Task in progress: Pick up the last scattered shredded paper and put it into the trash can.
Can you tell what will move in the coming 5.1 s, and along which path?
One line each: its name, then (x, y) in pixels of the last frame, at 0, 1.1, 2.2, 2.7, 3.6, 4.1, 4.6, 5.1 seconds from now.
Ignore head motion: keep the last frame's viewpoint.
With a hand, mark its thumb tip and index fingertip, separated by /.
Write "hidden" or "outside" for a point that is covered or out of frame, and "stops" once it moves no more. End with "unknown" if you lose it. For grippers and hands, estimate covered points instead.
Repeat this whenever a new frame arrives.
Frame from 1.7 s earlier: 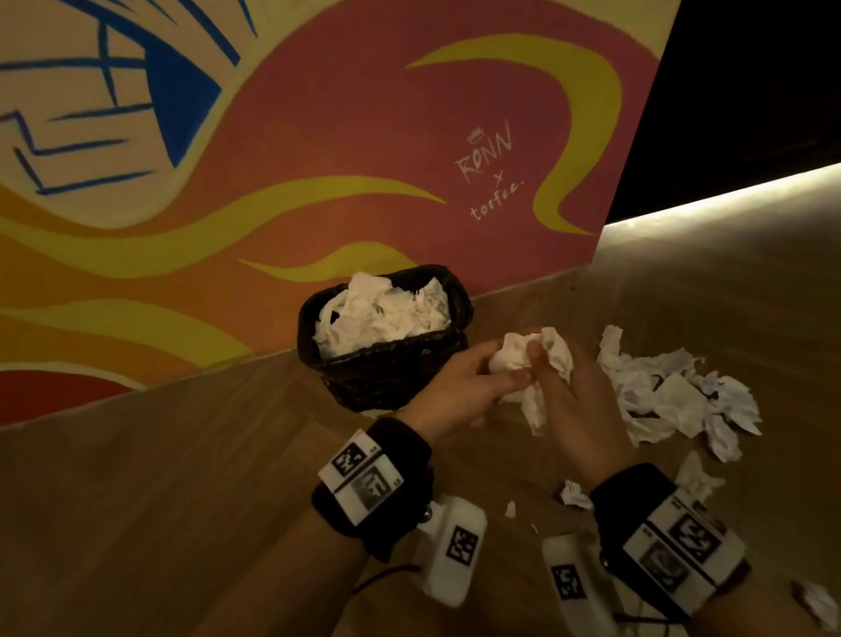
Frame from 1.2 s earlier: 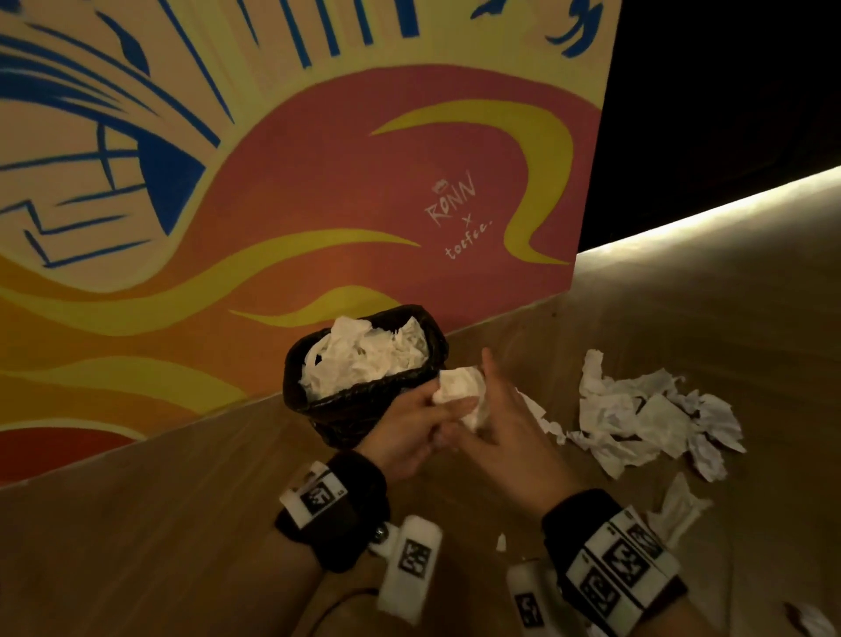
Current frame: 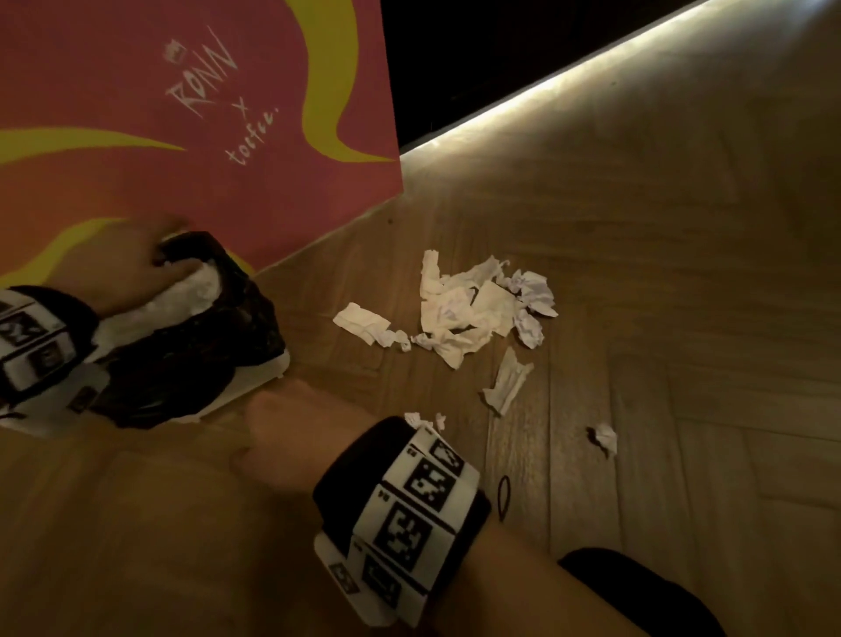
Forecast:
pile of torn white paper: (478, 307) (478, 307) (489, 296) (451, 344) (420, 399) (437, 436) (434, 430) (459, 433)
left hand: (205, 257)/(199, 223) (376, 426)/(376, 432) (543, 327)/(551, 292) (521, 368)/(524, 346) (407, 302)/(408, 298) (440, 365)/(444, 357) (410, 313)/(406, 304) (488, 475)/(487, 406)
right hand: (240, 440)/(266, 451) (495, 308)/(495, 320) (594, 395)/(571, 450) (592, 397)/(573, 448) (586, 399)/(573, 457) stops

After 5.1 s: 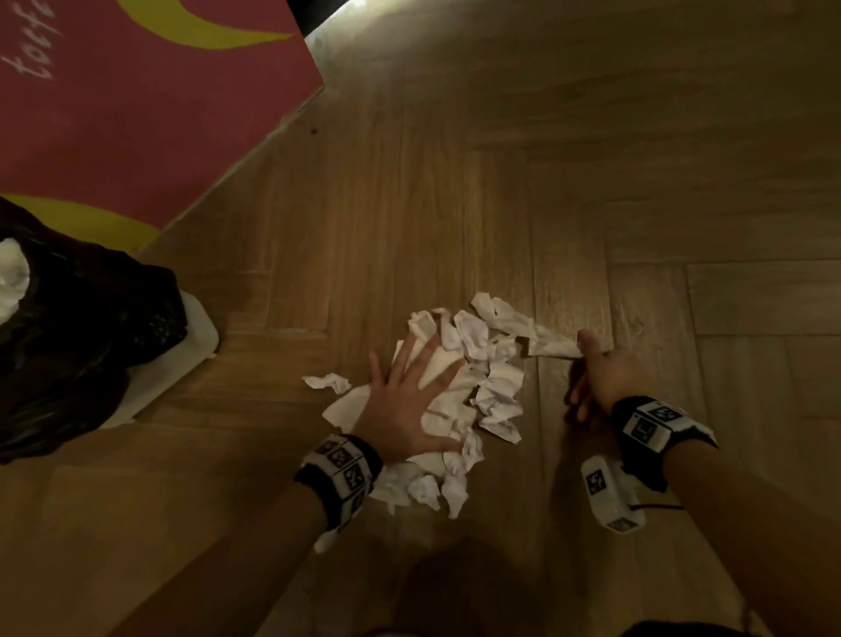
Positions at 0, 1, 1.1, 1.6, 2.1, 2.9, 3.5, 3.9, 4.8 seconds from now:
pile of torn white paper: (434, 387) outside outside outside outside hidden hidden hidden hidden
bunch of white paper shreds: hidden (335, 483) (335, 483) (335, 483) (335, 483) (416, 469) (466, 483) (466, 498) outside
left hand: (466, 439)/(459, 356) outside outside outside (17, 365)/(45, 328) (414, 491)/(398, 407) (486, 492)/(480, 413) (476, 481)/(481, 458) outside
right hand: (581, 331)/(571, 399) (387, 289)/(411, 303) (349, 315)/(369, 329) (333, 323)/(349, 333) (369, 320)/(381, 332) (476, 427)/(470, 349) (485, 485)/(467, 425) (501, 470)/(498, 454) (422, 502)/(418, 493)

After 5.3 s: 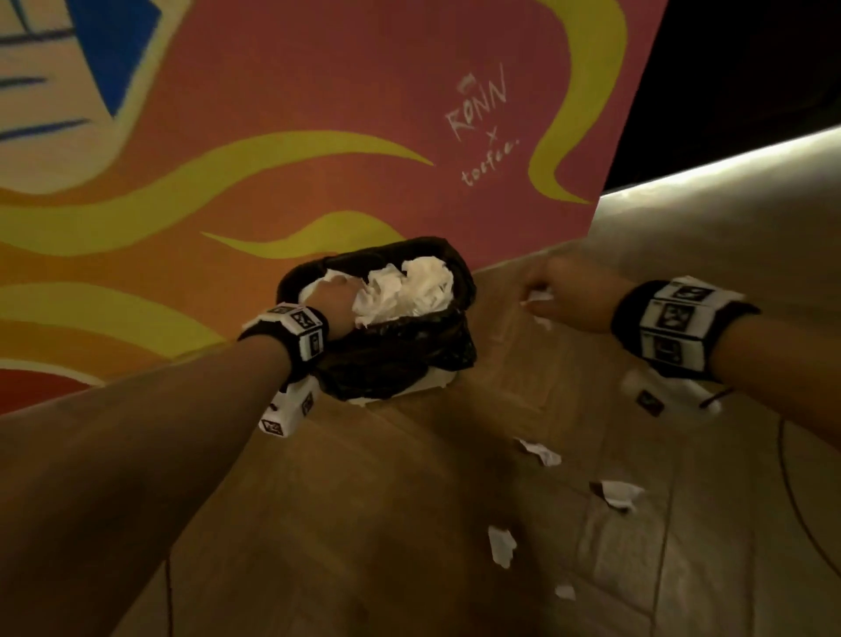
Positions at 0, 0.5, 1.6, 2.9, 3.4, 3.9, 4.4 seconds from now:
small clump of white paper scraps: (620, 494) (620, 494) (620, 494) (545, 463) (517, 584) (556, 603) (510, 400)
left hand: (356, 305)/(358, 284) (367, 306)/(355, 284) (382, 311)/(381, 304) (543, 459)/(545, 429) (510, 572)/(510, 565) (537, 599)/(539, 600) (514, 412)/(506, 398)
right hand: (526, 306)/(524, 308) (426, 253)/(412, 232) (436, 271)/(424, 267) outside (572, 613)/(559, 592) (587, 596)/(573, 590) (511, 392)/(510, 385)

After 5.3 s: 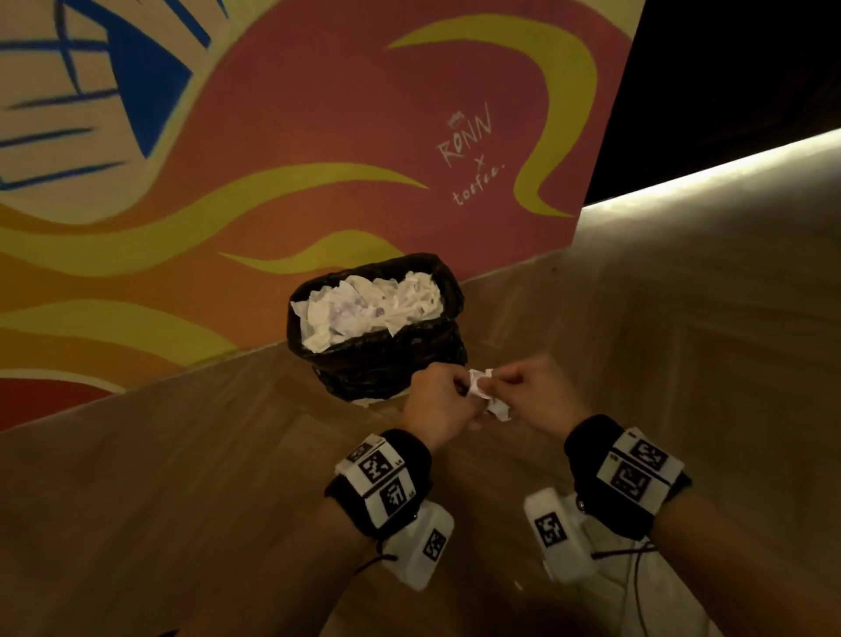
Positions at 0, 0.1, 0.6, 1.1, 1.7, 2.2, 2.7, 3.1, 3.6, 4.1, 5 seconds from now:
small clump of white paper scraps: (488, 391) (484, 378) (500, 373) (500, 374) (428, 295) (338, 323) (340, 323) hidden hidden hidden hidden
tiny white paper scrap: (551, 569) (551, 569) (551, 569) (551, 569) (551, 569) (551, 569) (530, 578) (532, 581) (512, 459) (492, 326) hidden
left hand: (486, 401)/(487, 397) (486, 389)/(484, 378) (501, 374)/(501, 363) (494, 369)/(500, 365) (420, 297)/(417, 312) (339, 321)/(335, 326) (354, 313)/(335, 300) (333, 297)/(332, 295) (397, 372)/(411, 374) (374, 342)/(386, 338) (389, 382)/(391, 355)
right hand: (480, 381)/(484, 400) (476, 371)/(481, 385) (494, 359)/(487, 378) (494, 358)/(471, 364) (518, 313)/(488, 326) (562, 574)/(579, 569) (530, 575)/(536, 577) (521, 592)/(531, 565) (513, 573)/(519, 578) (489, 334)/(498, 337) (427, 325)/(453, 338)

